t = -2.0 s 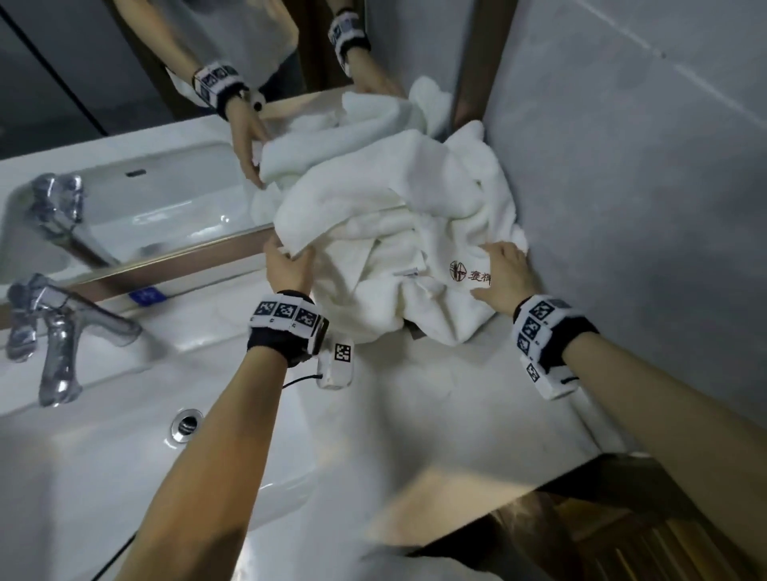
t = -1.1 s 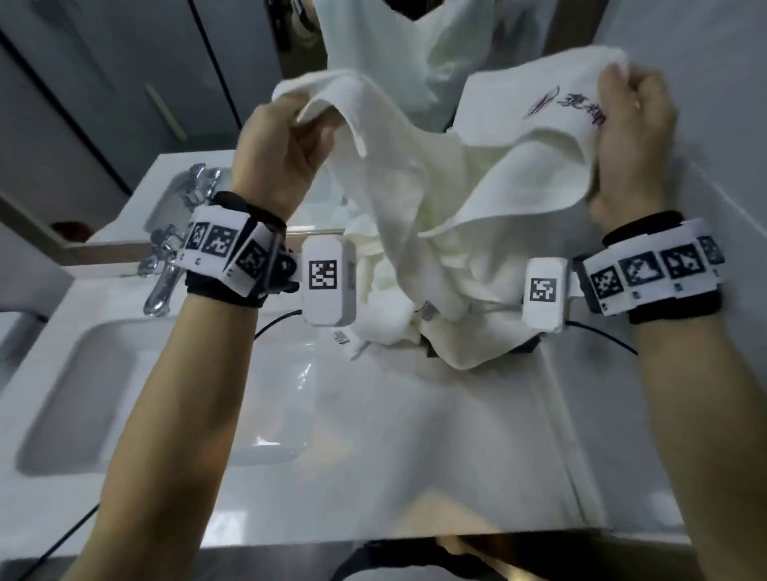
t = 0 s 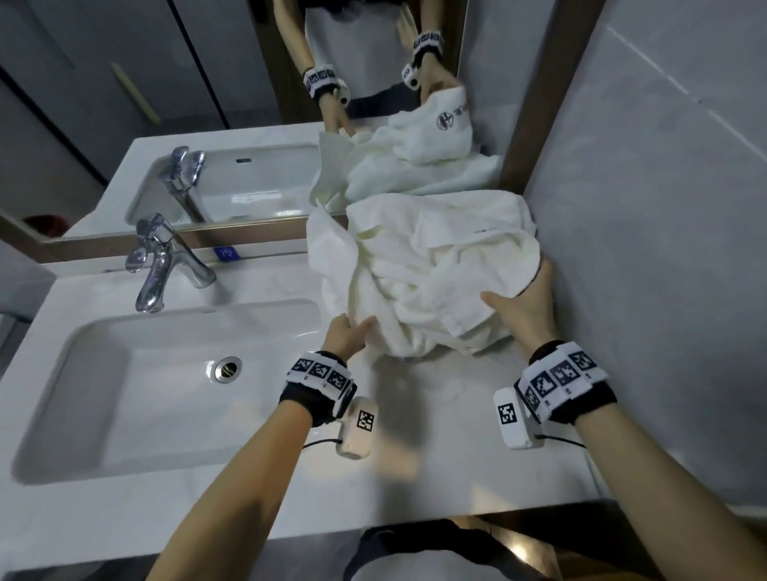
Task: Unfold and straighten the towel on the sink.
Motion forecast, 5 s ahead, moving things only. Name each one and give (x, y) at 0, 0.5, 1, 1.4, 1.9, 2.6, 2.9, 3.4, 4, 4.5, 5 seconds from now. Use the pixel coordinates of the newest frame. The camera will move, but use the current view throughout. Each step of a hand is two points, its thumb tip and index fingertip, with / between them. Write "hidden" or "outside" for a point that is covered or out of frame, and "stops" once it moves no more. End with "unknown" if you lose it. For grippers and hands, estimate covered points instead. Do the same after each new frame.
white towel with red logo: (425, 281) (395, 275) (394, 296) (384, 298) (385, 307) (398, 295) (396, 291) (393, 299) (393, 301) (388, 283) (390, 317)
left hand: (372, 318)/(366, 321) (320, 269)/(332, 275) (352, 328)/(342, 328) (330, 336)/(336, 327) (303, 352)/(300, 344) (310, 248)/(309, 258) (339, 224)/(347, 237) (362, 240)/(371, 246) (365, 269)/(365, 267) (343, 276)/(332, 260) (348, 323)/(346, 316)
right hand: (482, 293)/(537, 252) (370, 264)/(370, 263) (367, 291)/(353, 251) (400, 259)/(401, 240) (406, 262)/(399, 249) (434, 227)/(429, 219) (378, 229)/(368, 227) (361, 228)/(364, 206) (368, 231)/(386, 232) (374, 177)/(392, 155) (386, 227)/(383, 237)

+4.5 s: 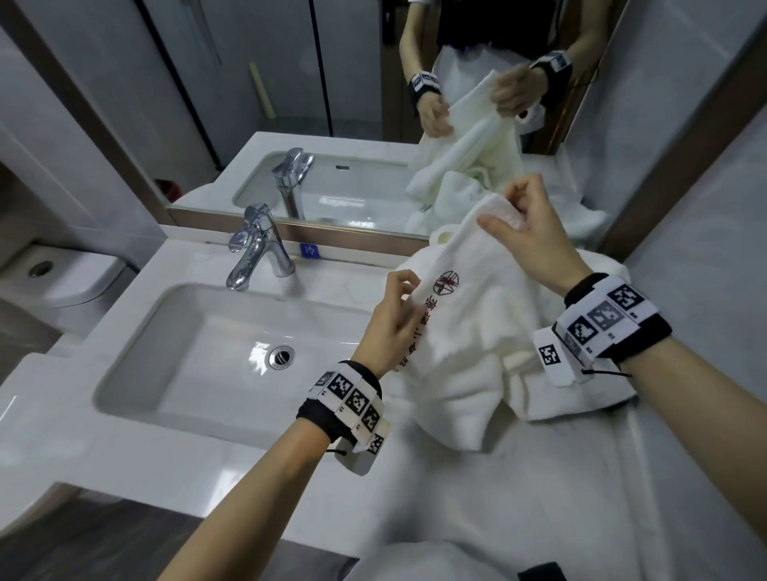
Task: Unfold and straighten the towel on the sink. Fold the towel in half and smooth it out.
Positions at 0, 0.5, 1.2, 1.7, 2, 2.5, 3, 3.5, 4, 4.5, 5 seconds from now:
white towel with red logo: (467, 323) (457, 355) (443, 360) (481, 311) (485, 318) (525, 296) (484, 353) (490, 358) (488, 365) (494, 352) (488, 373)
left hand: (422, 304)/(416, 287) (412, 350)/(412, 343) (393, 366)/(390, 365) (434, 369)/(428, 356) (387, 302)/(373, 292) (358, 211)/(359, 210) (375, 269)/(368, 276) (395, 288)/(379, 304) (382, 347)/(382, 358) (358, 273)/(356, 277) (378, 339)/(370, 334)
right hand: (481, 216)/(504, 199) (475, 266)/(468, 274) (463, 279)/(462, 276) (564, 153)/(579, 149) (674, 190)/(693, 185) (766, 185)/outside (639, 292)/(644, 308) (605, 296)/(604, 322) (603, 368)/(592, 375) (693, 320)/(675, 320) (611, 388)/(604, 361)

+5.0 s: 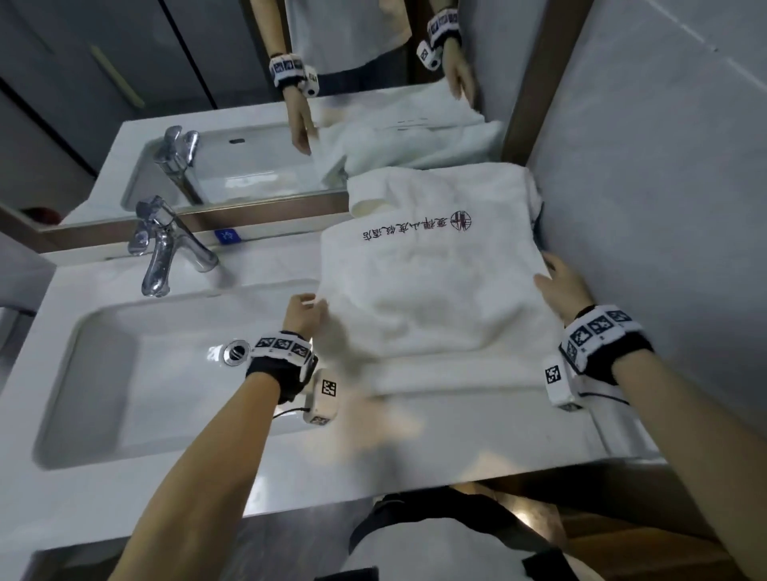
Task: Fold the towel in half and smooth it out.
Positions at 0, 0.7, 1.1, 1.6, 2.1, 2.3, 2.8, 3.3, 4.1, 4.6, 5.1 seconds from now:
white towel with red logo: (434, 300) (433, 315) (435, 316) (441, 330) (439, 302) (432, 284) (422, 260) (424, 264) (428, 285) (449, 375) (442, 341)
left hand: (325, 301)/(316, 300) (328, 352)/(326, 350) (335, 385)/(326, 388) (301, 404)/(307, 388) (295, 332)/(294, 326) (289, 278)/(288, 278) (310, 232)/(310, 241) (329, 240)/(318, 244) (304, 279)/(298, 275) (289, 356)/(298, 340) (277, 339)/(287, 320)
right hand: (538, 278)/(528, 257) (544, 330)/(545, 343) (540, 367)/(545, 380) (584, 399)/(551, 389) (565, 302)/(560, 310) (562, 243)/(577, 271) (533, 197)/(534, 207) (510, 204)/(518, 209) (553, 233)/(552, 223) (582, 300)/(582, 292) (595, 318)/(592, 305)

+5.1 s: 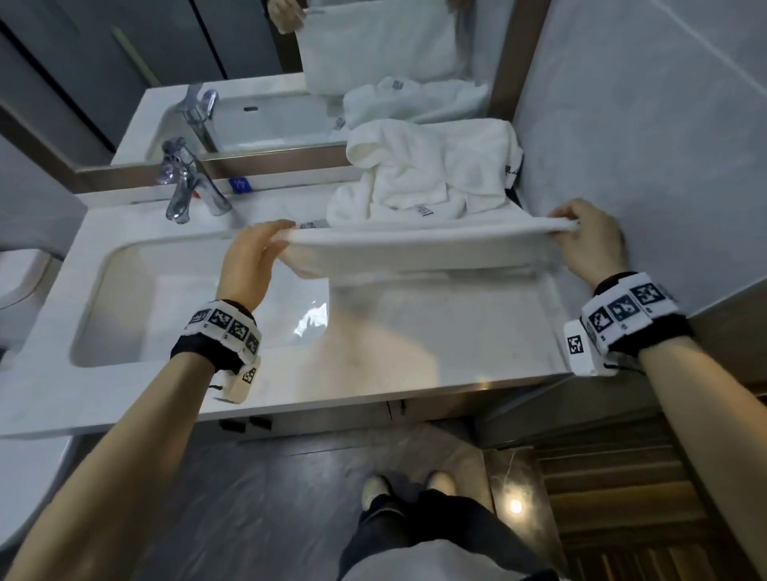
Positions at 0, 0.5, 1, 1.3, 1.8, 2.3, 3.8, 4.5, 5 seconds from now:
white towel with red logo: (419, 249) (420, 331) (422, 330) (421, 331) (428, 335) (424, 322) (429, 314) (424, 318) (431, 317)
left hand: (280, 241)/(290, 228) (314, 389)/(315, 373) (378, 378)/(384, 353) (378, 378)/(388, 356) (408, 378)/(413, 359) (408, 361)/(407, 330) (394, 350)/(410, 344) (417, 365)/(429, 345) (435, 347)/(425, 288)
right hand: (551, 232)/(549, 222) (554, 373)/(536, 358) (472, 380)/(475, 351) (494, 373)/(488, 361) (507, 387)/(504, 375) (528, 364)/(506, 340) (534, 367)/(522, 354) (529, 348)/(538, 346) (520, 355)/(551, 341)

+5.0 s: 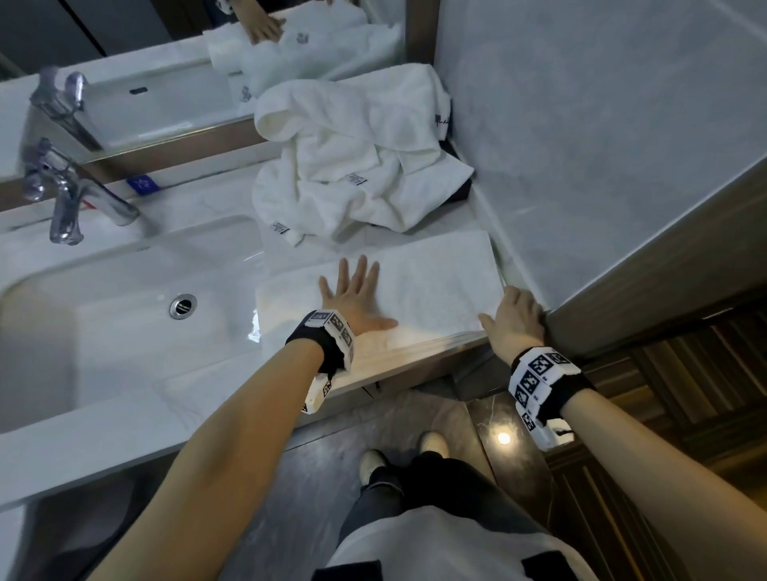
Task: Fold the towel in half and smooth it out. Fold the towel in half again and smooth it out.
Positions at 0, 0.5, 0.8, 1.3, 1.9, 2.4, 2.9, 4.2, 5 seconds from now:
white towel with red logo: (386, 294) (387, 298) (386, 297) (351, 307) (313, 313) (302, 319) (308, 316) (445, 255) (438, 242)
left hand: (396, 323)/(375, 264) (391, 340)/(374, 268) (394, 344)/(374, 265) (272, 300)/(237, 308) (260, 337)/(266, 341) (237, 283)/(260, 307) (281, 300)/(263, 271) (436, 253)/(408, 226) (391, 220)/(390, 175)
right hand: (482, 314)/(509, 293) (483, 325)/(506, 306) (487, 310)/(517, 284) (406, 273)/(402, 255) (277, 360)/(252, 340) (267, 370)/(255, 346) (310, 317)/(310, 275) (458, 252)/(448, 218) (415, 238)/(433, 198)

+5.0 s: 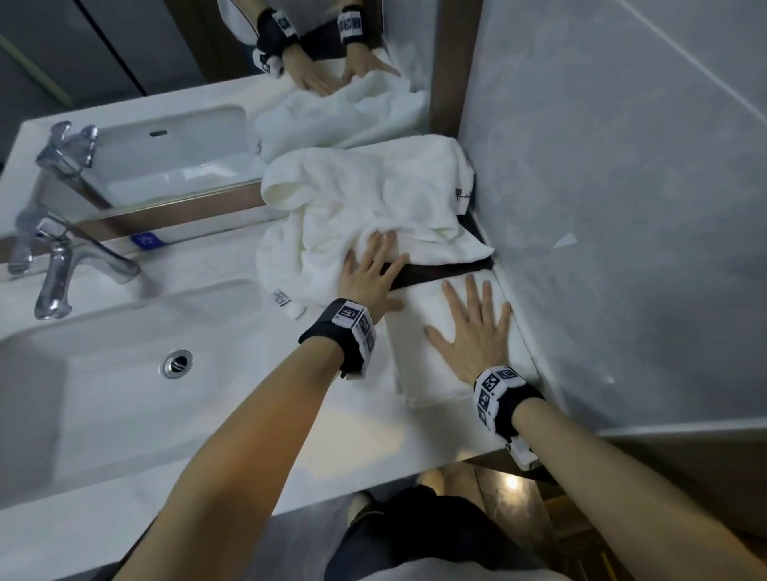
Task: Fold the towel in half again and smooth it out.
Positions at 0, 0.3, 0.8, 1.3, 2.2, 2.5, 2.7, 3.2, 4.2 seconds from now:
white towel with red logo: (453, 339) (446, 355) stops
white towel with tags: (372, 216) (365, 215) (364, 222) (359, 212) (352, 169) (347, 206) (354, 236) stops
left hand: (402, 302)/(404, 253) (364, 270)/(366, 233) (326, 284)/(304, 249) (321, 253)/(301, 226) (272, 114)/(281, 108) (262, 160)/(262, 174) (277, 251)/(244, 229) (323, 269)/(341, 242) (338, 265)/(340, 253)
right hand: (427, 326)/(450, 282) (456, 295)/(471, 272) (397, 230)/(412, 185) (392, 178)/(398, 166) (403, 67)/(390, 75) (371, 152)/(369, 145) (389, 247)/(390, 237) (402, 276)/(409, 273) (383, 236)/(391, 231)

